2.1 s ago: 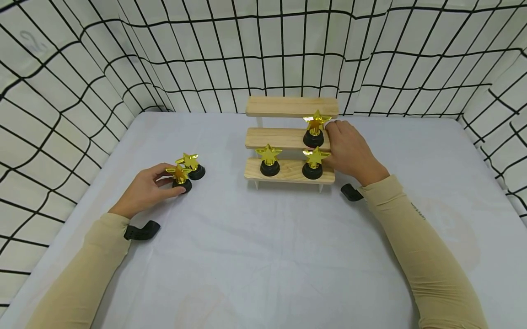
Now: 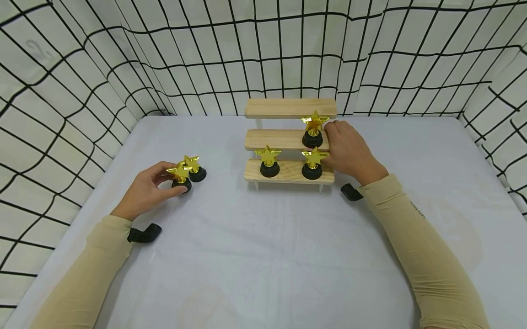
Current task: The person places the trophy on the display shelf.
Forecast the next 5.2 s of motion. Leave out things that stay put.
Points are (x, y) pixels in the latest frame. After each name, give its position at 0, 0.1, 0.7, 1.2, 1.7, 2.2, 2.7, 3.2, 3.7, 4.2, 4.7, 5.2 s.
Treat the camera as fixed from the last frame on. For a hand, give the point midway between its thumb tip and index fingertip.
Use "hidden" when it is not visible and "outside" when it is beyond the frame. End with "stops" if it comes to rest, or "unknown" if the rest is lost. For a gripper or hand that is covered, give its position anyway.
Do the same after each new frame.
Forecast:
gold star trophy with black base: (181, 177) (181, 177) (183, 173) (185, 169) (188, 159) (196, 146) (208, 138) (223, 134) (235, 128) (248, 126) (255, 128) (261, 128)
left hand: (176, 180) (177, 180) (179, 176) (180, 172) (182, 164) (190, 151) (202, 141) (216, 137) (229, 131) (242, 129) (249, 131) (254, 132)

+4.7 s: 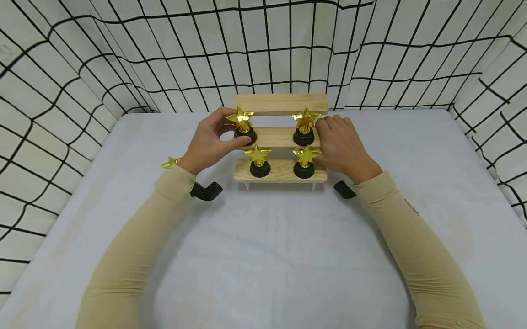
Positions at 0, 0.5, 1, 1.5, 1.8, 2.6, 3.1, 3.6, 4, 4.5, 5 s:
gold star trophy with black base: (243, 125) (249, 126) (252, 126) stops
left hand: (236, 129) (241, 130) (244, 131) (247, 129) (242, 131) (198, 133) (177, 142) (169, 149) (169, 154) (173, 160) (173, 165)

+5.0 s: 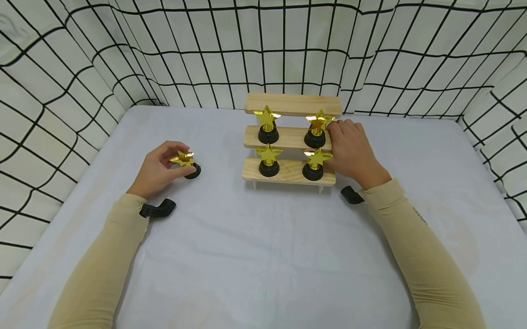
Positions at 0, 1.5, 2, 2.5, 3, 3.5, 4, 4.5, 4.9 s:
gold star trophy with black base: (188, 164) (187, 163) (187, 163) (187, 162) (187, 162) (185, 158) (184, 149) (188, 140) (193, 134)
left hand: (183, 160) (182, 164) (182, 164) (181, 164) (182, 163) (179, 158) (178, 150) (181, 141) (185, 136)

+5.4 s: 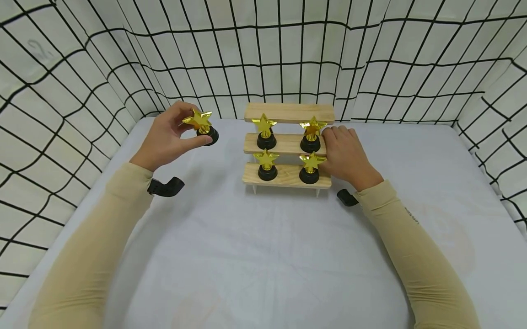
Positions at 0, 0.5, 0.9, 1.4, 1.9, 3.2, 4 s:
gold star trophy with black base: (203, 127) (215, 117) (223, 108) (241, 97) (256, 87) (285, 97) (286, 98)
left hand: (197, 130) (209, 120) (218, 110) (236, 97) (250, 88) (279, 98) (275, 96)

